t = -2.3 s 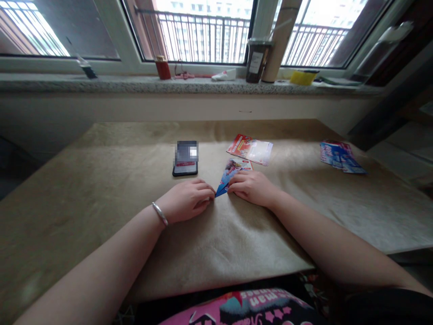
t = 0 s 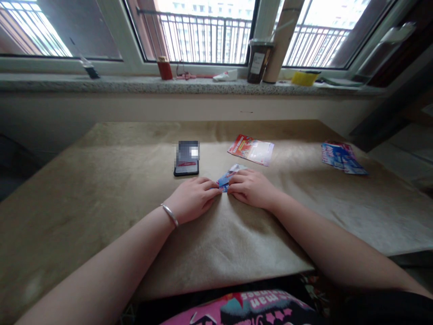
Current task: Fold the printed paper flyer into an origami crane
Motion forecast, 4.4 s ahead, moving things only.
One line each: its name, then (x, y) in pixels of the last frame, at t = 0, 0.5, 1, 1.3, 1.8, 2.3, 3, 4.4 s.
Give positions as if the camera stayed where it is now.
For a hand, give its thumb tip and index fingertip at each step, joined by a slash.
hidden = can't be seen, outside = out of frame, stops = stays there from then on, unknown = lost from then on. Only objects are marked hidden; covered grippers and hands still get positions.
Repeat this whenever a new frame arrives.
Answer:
right hand: (232, 192)/(227, 193) (234, 192)/(233, 194) (229, 192)/(226, 193) (233, 191)/(229, 194) (239, 190)/(235, 194) (235, 189)/(230, 192) (238, 188)/(233, 192) (250, 188)/(246, 193)

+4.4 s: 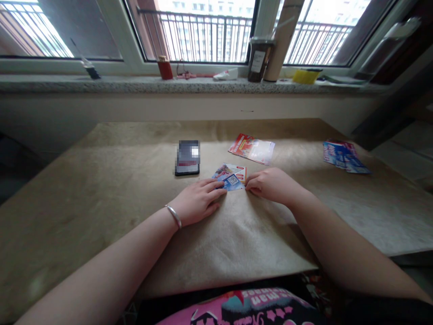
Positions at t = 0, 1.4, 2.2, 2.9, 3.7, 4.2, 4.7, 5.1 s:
folded blue and red printed flyer: (230, 178) (225, 185) (229, 184) (228, 186) (226, 188) (226, 187) (227, 184) (228, 180)
left hand: (220, 204)/(227, 192) (223, 212)/(224, 182) (223, 207)/(229, 187) (220, 203)/(225, 190) (207, 195)/(216, 186) (208, 195)/(217, 185) (204, 196)/(212, 188) (206, 189)/(205, 191)
right hand: (252, 188)/(248, 192) (231, 191)/(230, 171) (245, 170)/(241, 175) (238, 196)/(228, 184) (246, 201)/(233, 186) (247, 191)/(239, 192) (250, 189)/(244, 191) (251, 186)/(250, 190)

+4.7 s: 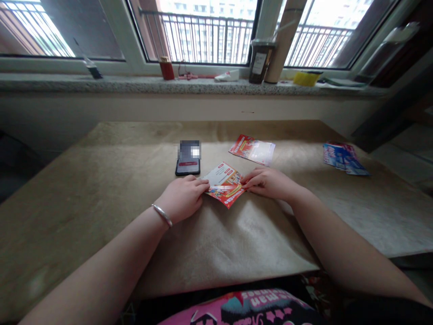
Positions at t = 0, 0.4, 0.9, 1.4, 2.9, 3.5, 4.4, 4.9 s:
folded blue and red printed flyer: (225, 184) (226, 180) (225, 176) (226, 175) (225, 176) (223, 183) (222, 183) (221, 179)
left hand: (202, 196)/(210, 188) (204, 189)/(203, 192) (201, 182)/(205, 177) (216, 200)/(222, 183) (200, 187)/(200, 182) (201, 190)/(207, 191) (213, 204)/(215, 202) (212, 205)/(213, 200)
right hand: (248, 189)/(242, 191) (249, 187)/(248, 190) (242, 180)/(244, 179) (234, 181)/(240, 173) (245, 179)/(243, 178) (245, 189)/(242, 191) (240, 198)/(236, 202) (237, 194)/(232, 195)

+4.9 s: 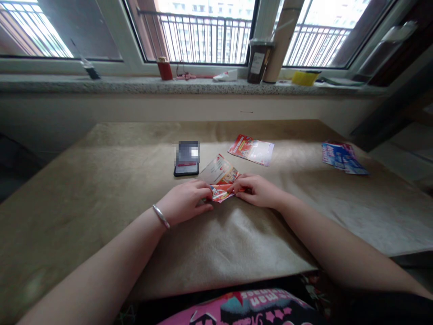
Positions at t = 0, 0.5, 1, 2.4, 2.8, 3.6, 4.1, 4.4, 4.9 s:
left hand: (212, 206)/(212, 201) (220, 203)/(214, 200) (215, 188)/(210, 195) (208, 187)/(203, 189) (208, 187)/(204, 187) (214, 192)/(212, 190) (215, 197)/(216, 192) (217, 196)/(218, 191) (218, 195)/(219, 191)
right hand: (237, 194)/(232, 196) (233, 194)/(230, 195) (232, 192)/(227, 189) (229, 192)/(223, 190) (229, 193)/(224, 191) (231, 190)/(225, 189) (230, 190)/(225, 187) (231, 189)/(227, 187) (236, 186)/(233, 188)

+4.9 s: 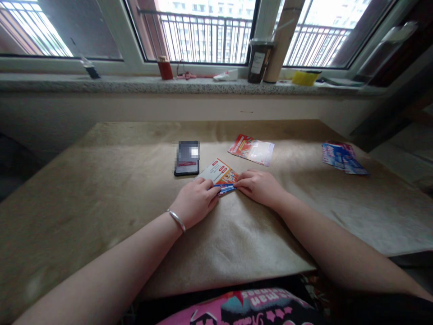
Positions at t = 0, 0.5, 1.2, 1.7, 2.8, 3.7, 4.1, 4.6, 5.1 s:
left hand: (220, 196)/(221, 192) (220, 197)/(223, 189) (222, 202)/(226, 190) (222, 206)/(227, 190) (223, 209)/(227, 194) stops
right hand: (238, 187)/(235, 189) (240, 186)/(236, 189) (240, 187)/(236, 190) (234, 192)/(231, 194) (234, 193)/(231, 193) (246, 186)/(243, 190) (253, 184)/(249, 188) (259, 182)/(254, 187) (247, 177)/(250, 177)

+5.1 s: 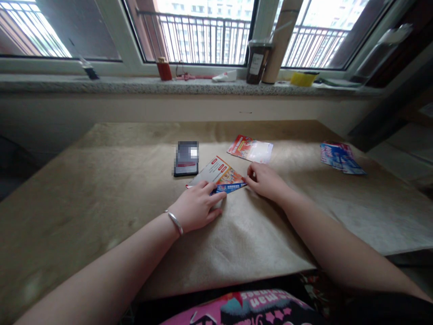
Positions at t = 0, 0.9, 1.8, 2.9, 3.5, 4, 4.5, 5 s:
left hand: (220, 210)/(226, 197) (221, 210)/(226, 197) (219, 200)/(226, 197) (216, 201)/(221, 200) (214, 202)/(217, 204) (213, 203)/(213, 207) (208, 207)/(207, 211) (208, 207)/(211, 209)
right hand: (245, 178)/(248, 177) (244, 182)/(243, 169) (249, 178)/(243, 169) (232, 195)/(227, 198) (234, 195)/(229, 198) stops

